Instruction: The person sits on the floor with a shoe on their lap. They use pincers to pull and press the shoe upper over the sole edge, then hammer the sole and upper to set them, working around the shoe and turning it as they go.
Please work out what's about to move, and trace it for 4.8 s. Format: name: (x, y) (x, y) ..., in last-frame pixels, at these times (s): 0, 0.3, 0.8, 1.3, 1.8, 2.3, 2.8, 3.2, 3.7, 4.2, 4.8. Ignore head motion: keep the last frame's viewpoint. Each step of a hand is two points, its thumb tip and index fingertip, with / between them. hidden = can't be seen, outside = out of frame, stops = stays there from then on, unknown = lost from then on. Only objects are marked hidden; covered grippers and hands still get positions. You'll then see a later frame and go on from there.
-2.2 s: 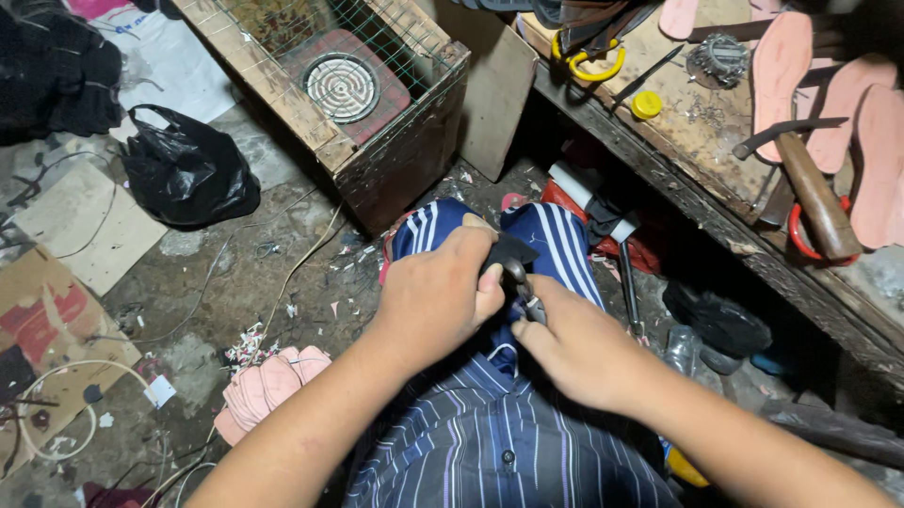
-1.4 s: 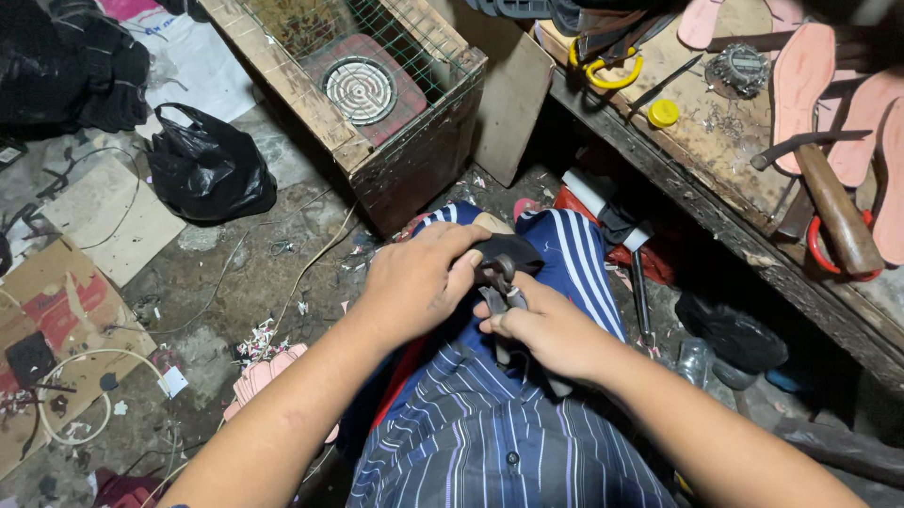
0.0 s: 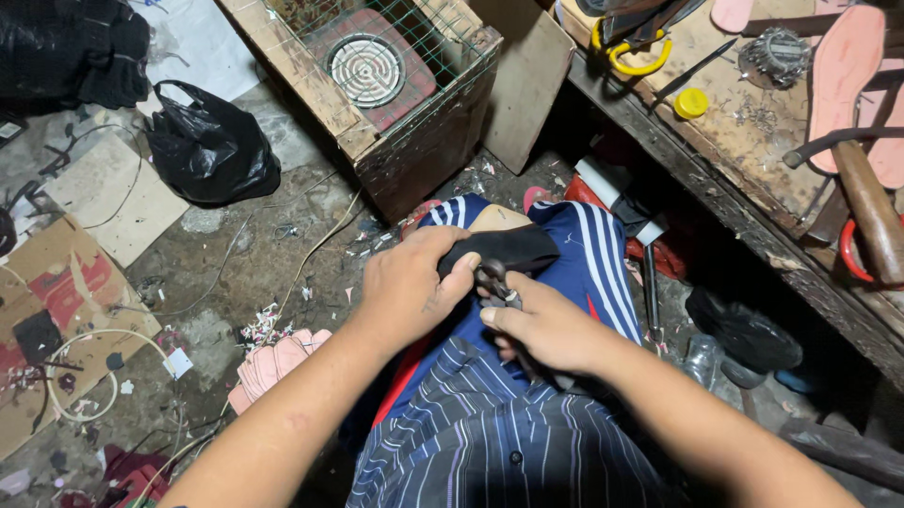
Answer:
black shoe on a wooden last: (497, 246) (494, 242) (492, 239) (492, 240) (492, 240) (491, 239) (488, 241) (497, 260) (484, 260) (486, 254) (501, 256)
metal pincers with grey handles: (508, 306) (490, 293) (494, 305) (491, 284) (488, 303) (482, 283) (556, 348) (581, 369) (581, 369) (593, 367) (800, 177)
hammer with wooden handle: (866, 200) (866, 200) (866, 200) (866, 200) (866, 200) (866, 200) (866, 200) (859, 183) (708, 257) (663, 352) (842, 202)
left hand: (473, 260)/(468, 236) (473, 264)/(458, 237) (464, 240)/(447, 222) (463, 249)/(446, 234) (462, 246)/(431, 231) (468, 247)/(424, 230) (455, 248)/(423, 225) (448, 237)/(442, 233) (425, 230)/(418, 233) (415, 237)/(422, 224) (458, 263)/(451, 231)
right hand: (490, 316)/(487, 301) (484, 303)/(491, 283) (476, 309)/(459, 293) (477, 286)/(483, 270) (469, 295)/(450, 290) (472, 294)/(477, 289) (552, 373)/(549, 320) (790, 223)/(833, 210) (658, 311)/(703, 303) (625, 402)/(642, 373) (757, 231)/(808, 228)

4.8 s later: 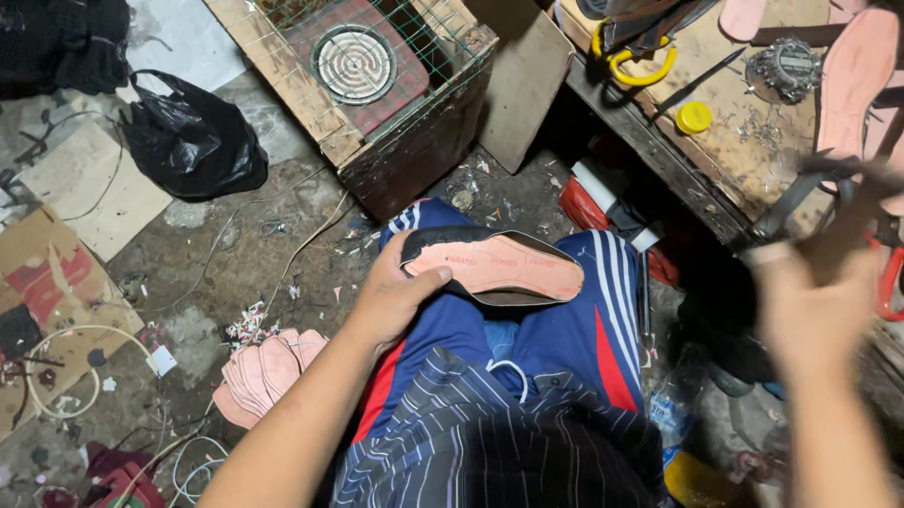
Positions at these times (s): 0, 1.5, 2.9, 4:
black shoe on a wooden last: (492, 265) (500, 260) (450, 267) (545, 271)
metal pincers with grey handles: (802, 193) hidden (823, 196) (823, 196)
hammer with wooden handle: (845, 226) (702, 227) (662, 274) (618, 395)
left hand: (447, 272)/(441, 237) (461, 266)/(455, 236) (447, 280)/(451, 220) (541, 297)/(541, 229)
right hand: (755, 247)/(807, 246) (541, 288)/(548, 270) (624, 308)/(624, 261) (580, 268)/(588, 228)

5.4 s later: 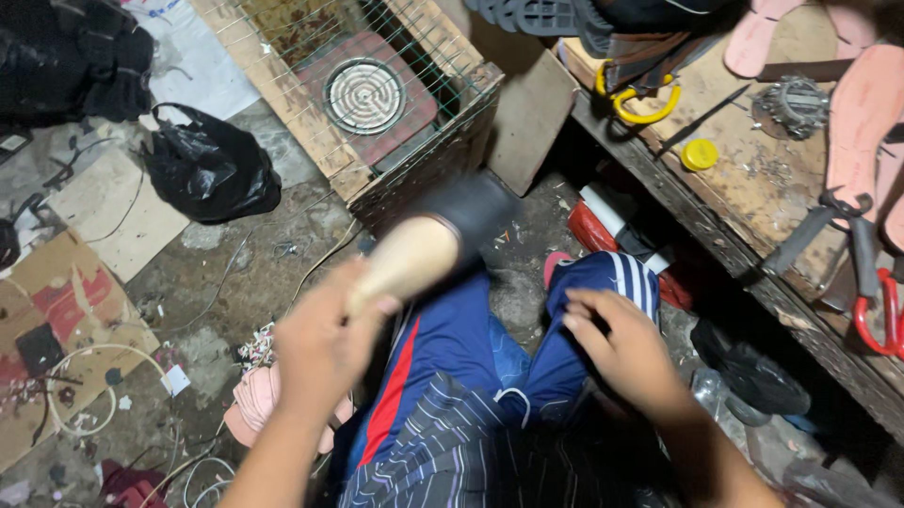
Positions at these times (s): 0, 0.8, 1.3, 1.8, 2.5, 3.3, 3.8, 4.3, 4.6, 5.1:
black shoe on a wooden last: (435, 243) (338, 132) (332, 116) (326, 117) (321, 114) (501, 308) (534, 299) (524, 327) (526, 339) (543, 277)
metal pincers with grey handles: (835, 231) (835, 231) (833, 242) (833, 251) (750, 266) (635, 287) (665, 369) (670, 389) (698, 409) (635, 291)
hammer with wooden handle: hidden (731, 290) (725, 152) (729, 167) stops
left hand: (384, 303)/(358, 270) (316, 161)/(300, 152) (316, 146)/(304, 142) (307, 140)/(297, 150) (299, 140)/(291, 135) (488, 258)/(501, 277) (587, 329)/(616, 274) (580, 363)/(617, 306) (583, 381)/(627, 333) (605, 285)/(620, 241)
right hand: (568, 320)/(571, 292) (717, 346)/(754, 315) (741, 205)/(773, 188) (819, 263)/(841, 270) (816, 284)/(797, 285) (573, 315)/(603, 271) (634, 365)/(626, 337) (638, 404)/(633, 403) (668, 436)/(655, 441) (606, 287)/(605, 288)

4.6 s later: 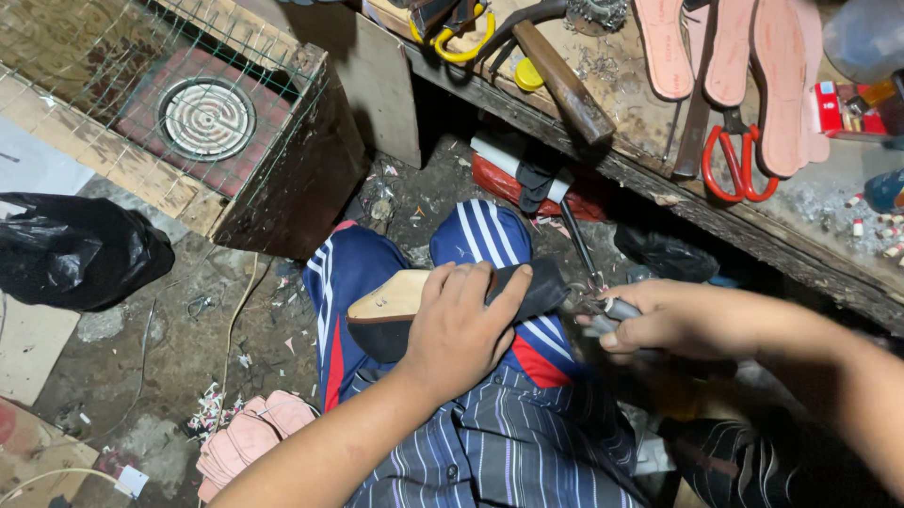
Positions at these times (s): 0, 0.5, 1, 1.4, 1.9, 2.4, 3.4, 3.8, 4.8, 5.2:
black shoe on a wooden last: (445, 305) (444, 240) (436, 271) (434, 282) (461, 226) (426, 262) (425, 265) (423, 266) (434, 292) (441, 274)
metal pincers with grey handles: (605, 309) (530, 223) (559, 243) (567, 251) (537, 215) (531, 230) (526, 243) (533, 251) (551, 287) (540, 271)
left hand: (512, 323)/(529, 264) (501, 227)/(500, 181) (503, 265)/(522, 206) (510, 274)/(530, 214) (505, 217)/(496, 178) (495, 244)/(506, 196) (503, 247)/(504, 207) (505, 254)/(512, 207) (517, 277)/(505, 233) (508, 260)/(508, 231)
right hand: (601, 341)/(594, 350) (514, 228)/(515, 229) (555, 267)/(553, 219) (563, 275)/(573, 248) (509, 220)/(522, 209) (531, 255)/(537, 213) (555, 249)/(548, 211) (529, 263)/(540, 245) (551, 301)/(562, 278) (530, 281)/(539, 263)

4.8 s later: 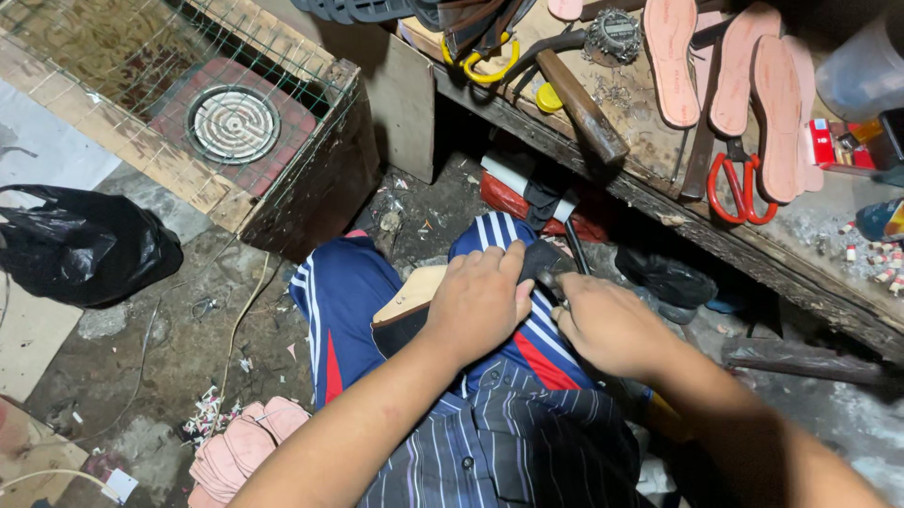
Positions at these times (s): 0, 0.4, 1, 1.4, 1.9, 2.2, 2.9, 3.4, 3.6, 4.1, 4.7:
black shoe on a wooden last: (445, 301) (453, 283) (439, 296) (444, 298) (439, 288) (439, 291) (445, 294) stops
metal pincers with grey handles: (558, 301) (547, 286) (553, 298) (563, 298) (545, 271) (545, 267) (547, 286) (563, 306) (551, 298) (557, 286) (550, 303)
left hand: (526, 289)/(516, 246) (518, 272)/(519, 244) (524, 284)/(517, 258) (531, 300)/(524, 247) (518, 282)/(533, 239) (519, 279)/(536, 230) (524, 275)/(524, 235) (529, 298)/(539, 253) (532, 291)/(539, 249) (531, 279)/(524, 251) (531, 286)/(536, 256)
right hand: (557, 315)/(568, 293) (538, 295)/(546, 278) (551, 315)/(546, 280) (555, 309)/(562, 295) (563, 280)/(553, 249) (566, 282)/(568, 275) (557, 304)/(557, 279) (578, 329)/(583, 317) (560, 331)/(566, 314) (561, 305)/(563, 275) (549, 321)/(566, 303)

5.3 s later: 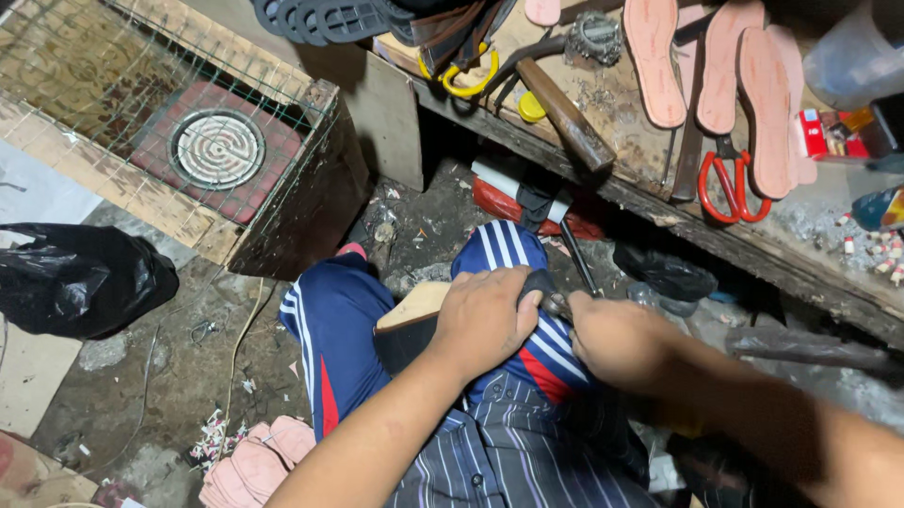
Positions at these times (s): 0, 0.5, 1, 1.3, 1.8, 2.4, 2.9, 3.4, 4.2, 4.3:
metal pincers with grey handles: (562, 308) (553, 302) (565, 320) (553, 323) (563, 312) (545, 313) (558, 331) (552, 309) (543, 310) (546, 314)
left hand: (535, 300)/(525, 277) (532, 289)/(520, 279) (542, 312)/(530, 278) (540, 305)/(539, 280) (539, 311)/(530, 287) (532, 297)/(529, 280) (540, 321)/(537, 297) (526, 300)/(530, 280) (521, 295)/(528, 274) (522, 305)/(530, 278)
right hand: (575, 334)/(583, 315) (554, 324)/(558, 303) (580, 345)/(588, 329) (567, 353)/(575, 334) (568, 337)/(573, 317) (555, 335)/(553, 311) (581, 342)/(579, 335) (547, 335)/(541, 311) (537, 330)/(543, 308) (544, 338)/(542, 313)

